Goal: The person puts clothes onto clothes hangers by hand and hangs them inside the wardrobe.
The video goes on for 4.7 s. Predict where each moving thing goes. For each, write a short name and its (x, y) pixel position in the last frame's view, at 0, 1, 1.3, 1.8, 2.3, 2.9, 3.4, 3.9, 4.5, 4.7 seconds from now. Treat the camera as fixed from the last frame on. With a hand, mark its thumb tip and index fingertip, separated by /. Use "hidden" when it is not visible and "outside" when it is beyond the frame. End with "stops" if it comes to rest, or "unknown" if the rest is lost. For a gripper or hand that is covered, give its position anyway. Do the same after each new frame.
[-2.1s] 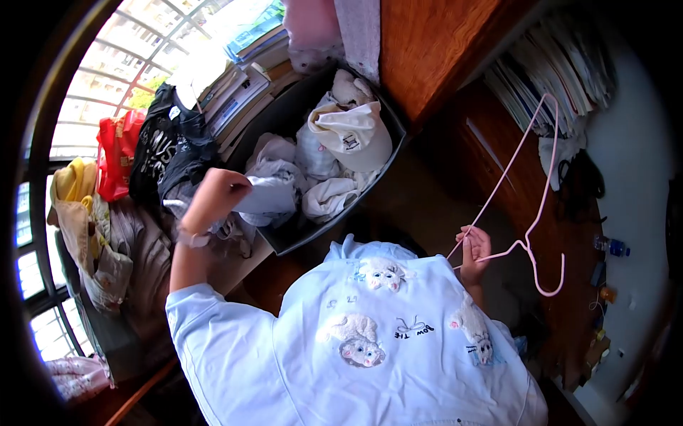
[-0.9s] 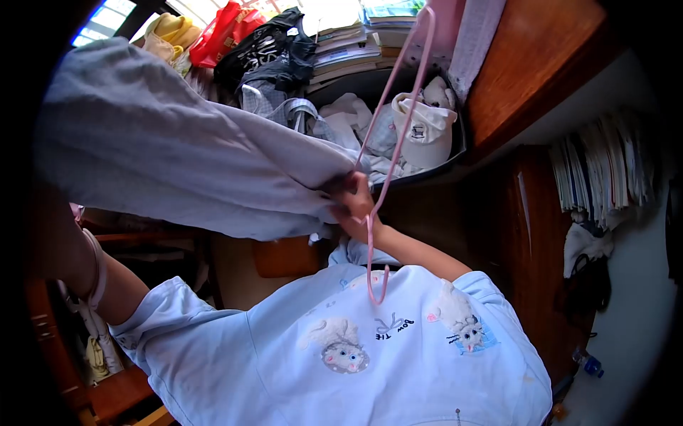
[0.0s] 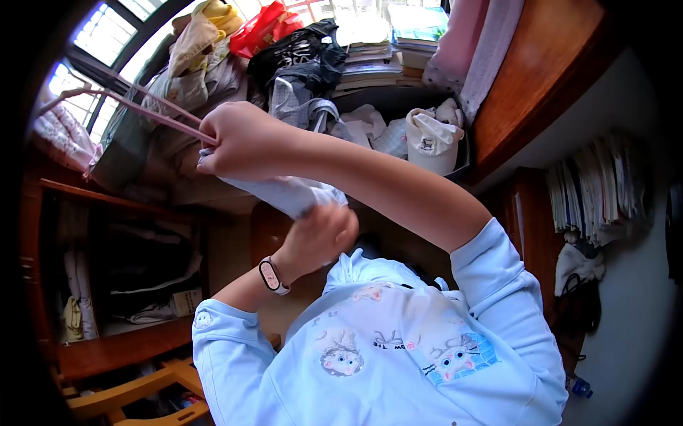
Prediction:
all-pink clothes hanger: (133, 101) (177, 282) (157, 327) (133, 278) (126, 274) (131, 285) (131, 262) (154, 304) (154, 288) (150, 286)
light grey printed T-shirt: (288, 192) (186, 371) (193, 391) (161, 353) (139, 303) (144, 303) (168, 292) (152, 291) (123, 295) (118, 294)
left hand: (338, 241)/(343, 227) (167, 402)/(158, 365) (169, 401)/(168, 396) (147, 361)/(147, 370) (136, 319)/(134, 327) (156, 308)/(153, 302) (186, 294)/(189, 293) (147, 283)/(148, 282) (114, 293)/(113, 297) (114, 288)/(113, 294)
right hand: (203, 169)/(214, 157) (210, 331)/(192, 312) (199, 359)/(190, 357) (159, 307)/(164, 306) (144, 278)/(145, 276) (147, 299)/(150, 299) (148, 299)/(148, 295) (163, 296)/(162, 292) stops

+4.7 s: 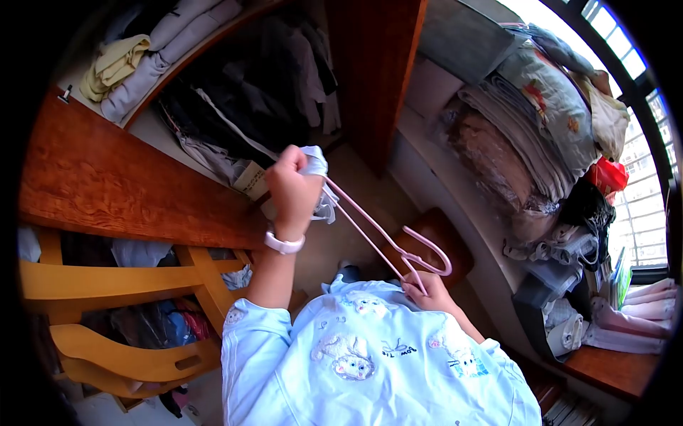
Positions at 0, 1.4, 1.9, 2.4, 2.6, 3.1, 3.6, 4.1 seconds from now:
all-pink clothes hanger: (379, 236) (249, 181) (249, 170) (306, 143) (315, 129) (280, 48) hidden hidden
light grey printed T-shirt: (318, 186) (287, 212) (280, 205) (293, 180) (290, 157) (302, 82) (286, 58) (300, 54)
left hand: (315, 162)/(305, 173) (244, 168)/(219, 182) (245, 161)/(227, 180) (222, 154)/(216, 166) (222, 120)/(225, 136) (272, 137)/(267, 140) (241, 160)/(240, 158) (255, 119)/(255, 113)
right hand: (405, 286)/(403, 287) (382, 194)/(390, 181) (324, 177)/(332, 175) (361, 158)/(370, 167) (378, 167)/(376, 165) (307, 61)/(311, 67) (279, 26)/(282, 24) (309, 79)/(315, 72)

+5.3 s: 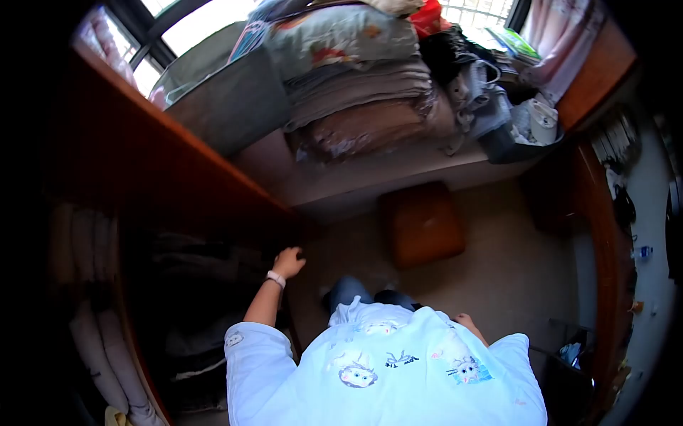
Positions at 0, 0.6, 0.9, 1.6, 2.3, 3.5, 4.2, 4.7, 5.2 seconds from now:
pink hanger with metal hook: hidden hidden (255, 33) outside (614, 247) (612, 183) (613, 167) (618, 181) (615, 187)
white cap with logo: (542, 120) (542, 120) (542, 120) (542, 120) (542, 120) (549, 119) (534, 89) (542, 92) (542, 92)
cream garment: hidden hidden hidden hidden (518, 148) (518, 148) (518, 148) (526, 132) (511, 102)
left hand: (301, 261)/(297, 252) (261, 5)/(247, 10) (261, 21)/(254, 32) (352, 7)/(356, 5) (578, 255)/(585, 252) (542, 117)/(526, 106) (524, 99)/(519, 88) (539, 135)/(536, 127) (522, 87)/(518, 85)
right hand: (453, 317)/(452, 319) (474, 326)/(473, 327) (467, 286)/(466, 288) (444, 184)/(447, 181) (590, 252)/(588, 244) (598, 192)/(603, 190) (602, 175)/(605, 173) (605, 190)/(609, 188) (602, 194)/(606, 193)

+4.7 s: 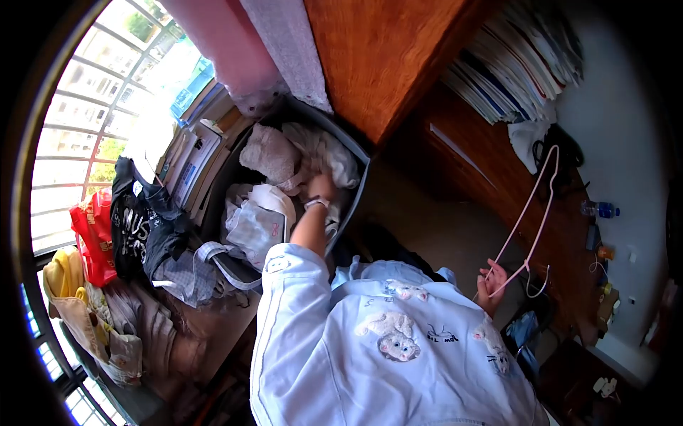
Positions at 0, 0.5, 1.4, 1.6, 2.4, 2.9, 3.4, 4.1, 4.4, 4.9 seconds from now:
pink hanger with metal hook: (525, 229) (519, 235) (497, 237) (497, 232) (517, 218) (339, 153) outside outside outside outside
black and white garment: hidden hidden (319, 199) (319, 199) (319, 180) (248, 401) outside outside outside outside
cream garment: (326, 154) (257, 170) (283, 183) (283, 183) (283, 183) (283, 183) (283, 183) (283, 183) hidden hidden
small white garment: (332, 219) (332, 219) (308, 234) (298, 243) (302, 248) (302, 248) hidden hidden hidden hidden
left hand: (331, 183)/(322, 168) (231, 182)/(225, 183) (308, 223)/(308, 218) (281, 226)/(279, 224) (300, 174)/(299, 169) (237, 415)/(197, 394) outside outside outside outside
right hand: (480, 278)/(494, 263) (474, 283)/(488, 269) (454, 286)/(466, 273) (457, 282)/(468, 267) (470, 277)/(475, 262) (369, 293)/(340, 258) outside outside outside outside

